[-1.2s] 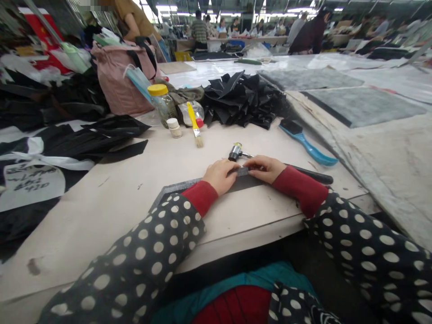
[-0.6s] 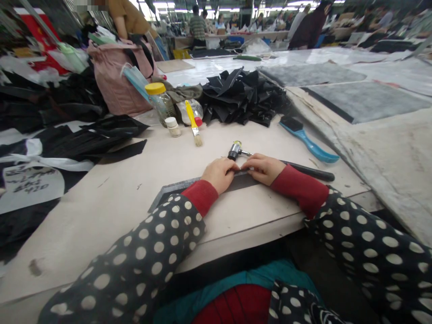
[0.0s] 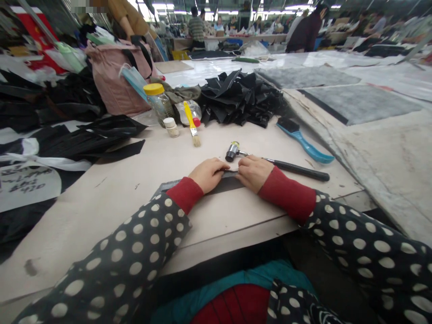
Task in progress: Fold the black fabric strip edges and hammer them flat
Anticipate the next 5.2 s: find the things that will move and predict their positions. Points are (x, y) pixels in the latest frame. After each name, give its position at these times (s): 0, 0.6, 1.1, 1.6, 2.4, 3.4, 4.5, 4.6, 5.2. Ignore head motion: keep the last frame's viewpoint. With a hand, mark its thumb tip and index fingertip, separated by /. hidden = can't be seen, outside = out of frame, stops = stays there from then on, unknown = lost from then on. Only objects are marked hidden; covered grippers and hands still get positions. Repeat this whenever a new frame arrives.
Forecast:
black fabric strip: (223, 184) (221, 185) (216, 185) (216, 186) (206, 187) (203, 186) (195, 191) (196, 191) (203, 191)
left hand: (222, 172)/(231, 170) (217, 176)/(225, 177) (209, 174)/(218, 171) (205, 179)/(214, 179) (190, 180)/(200, 180) (182, 184)/(189, 177) (178, 184)/(184, 182) (177, 184)/(183, 183) (177, 189)/(184, 182)
right hand: (236, 176)/(242, 176) (237, 176)/(229, 175) (226, 177)/(232, 178) (225, 178)/(219, 179) (214, 182)/(206, 180) (196, 177)/(193, 171) (196, 182)/(192, 182) (197, 183)/(190, 184) (209, 192)/(204, 186)

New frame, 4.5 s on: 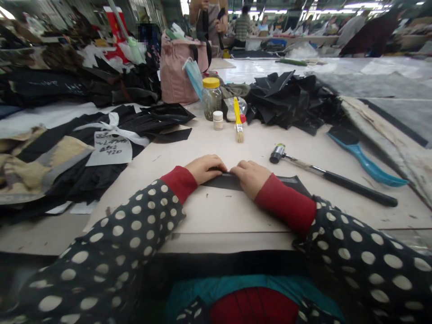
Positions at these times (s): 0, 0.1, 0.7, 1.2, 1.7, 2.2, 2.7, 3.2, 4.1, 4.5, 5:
black fabric strip: (236, 184) (237, 184) (243, 185) (267, 229) (267, 226) (265, 228) (267, 230) (268, 233) (269, 232) (268, 230) (260, 188)
left hand: (221, 173)/(226, 173) (221, 173)/(226, 174) (220, 178)/(226, 173) (237, 179)/(245, 158) (228, 172)/(232, 169) (224, 169)/(231, 169) (224, 172)/(229, 174) (236, 174)/(245, 159) (238, 176)/(241, 178) (244, 176)/(240, 176) (235, 175)/(231, 176)
right hand: (240, 175)/(232, 175) (240, 176)/(231, 176) (250, 188)/(243, 181) (243, 174)/(245, 172) (242, 176)/(236, 170) (242, 172)/(235, 169) (242, 174)/(235, 175) (244, 174)/(235, 173) (249, 175)/(246, 177) (254, 175)/(248, 171) (251, 179)/(247, 173)

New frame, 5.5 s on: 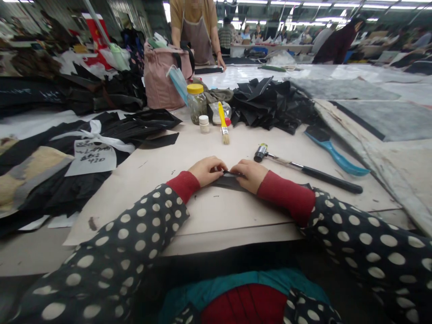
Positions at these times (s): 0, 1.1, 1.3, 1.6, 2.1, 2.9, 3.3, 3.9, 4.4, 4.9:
black fabric strip: (240, 184) (260, 186) (259, 186) (258, 185) (251, 188) (257, 185) (244, 180) (232, 178) stops
black-handled mallet: (305, 170) (303, 169) (292, 185) (294, 169) (287, 195) (347, 190) (303, 160) (292, 157) stops
left hand: (221, 174)/(227, 172) (223, 180)/(226, 178) (223, 181)/(225, 178) (223, 181)/(224, 178) (224, 180)/(225, 179) (223, 178)/(224, 177) (212, 166)/(210, 166) (218, 180)/(224, 169) (219, 172)/(224, 170) (218, 180)/(223, 172)
right hand: (239, 178)/(230, 175) (306, 178)/(302, 173) (296, 188)/(284, 179) (293, 187)/(282, 170) (302, 199)/(286, 183) (351, 215)/(334, 192) (304, 164)/(297, 153) (236, 187)/(231, 176) (238, 174)/(236, 174) (233, 187)/(232, 174)

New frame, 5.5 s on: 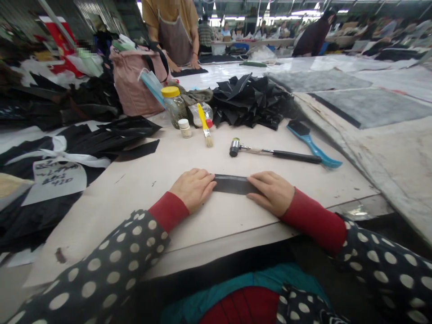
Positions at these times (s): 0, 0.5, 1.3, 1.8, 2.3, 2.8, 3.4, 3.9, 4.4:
black-handled mallet: (275, 154) (275, 154) (320, 171) (292, 192) (282, 183) (268, 177) (323, 182) (306, 188) (273, 158)
left hand: (214, 184)/(213, 179) (237, 187)/(244, 182) (238, 186)/(241, 184) (237, 189)/(237, 191) (237, 198)/(237, 199) (238, 197)/(238, 198) (237, 197)/(238, 197) (237, 196)/(238, 197) (261, 219)/(249, 214)
right hand: (246, 194)/(245, 179) (272, 173)/(262, 162) (327, 199)/(314, 178) (307, 201)/(291, 183) (293, 199)/(278, 180) (278, 194)/(264, 177) (329, 208)/(314, 186) (318, 202)/(302, 184) (263, 171)/(256, 157)

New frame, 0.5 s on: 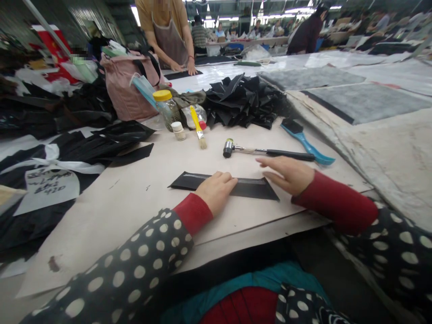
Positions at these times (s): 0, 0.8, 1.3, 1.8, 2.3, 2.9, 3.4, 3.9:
black-handled mallet: (269, 152) (311, 169) (284, 191) (274, 183) (260, 178) (314, 180) (299, 187) (266, 158)
left hand: (231, 188)/(238, 183) (231, 188)/(236, 184) (231, 190)/(231, 192) (231, 199)/(232, 200) (232, 199)/(232, 199) (230, 198)/(232, 198) (231, 197)/(232, 198) (253, 219)/(242, 215)
right hand: (265, 173)/(255, 162) (318, 198)/(305, 176) (299, 200)/(284, 182) (285, 199)/(270, 179) (270, 194)/(256, 177) (322, 206)/(306, 184) (311, 200)/(295, 183) (256, 171)/(250, 158)

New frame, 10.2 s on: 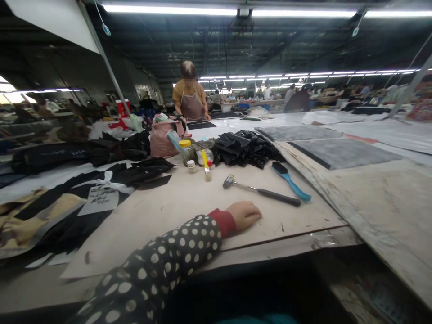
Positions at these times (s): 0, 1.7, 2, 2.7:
thin beige cloth tie: hidden (302, 206) (296, 211) outside
left hand: (259, 217)/(261, 218) (168, 182)/(168, 177) (266, 245)/(261, 197) outside

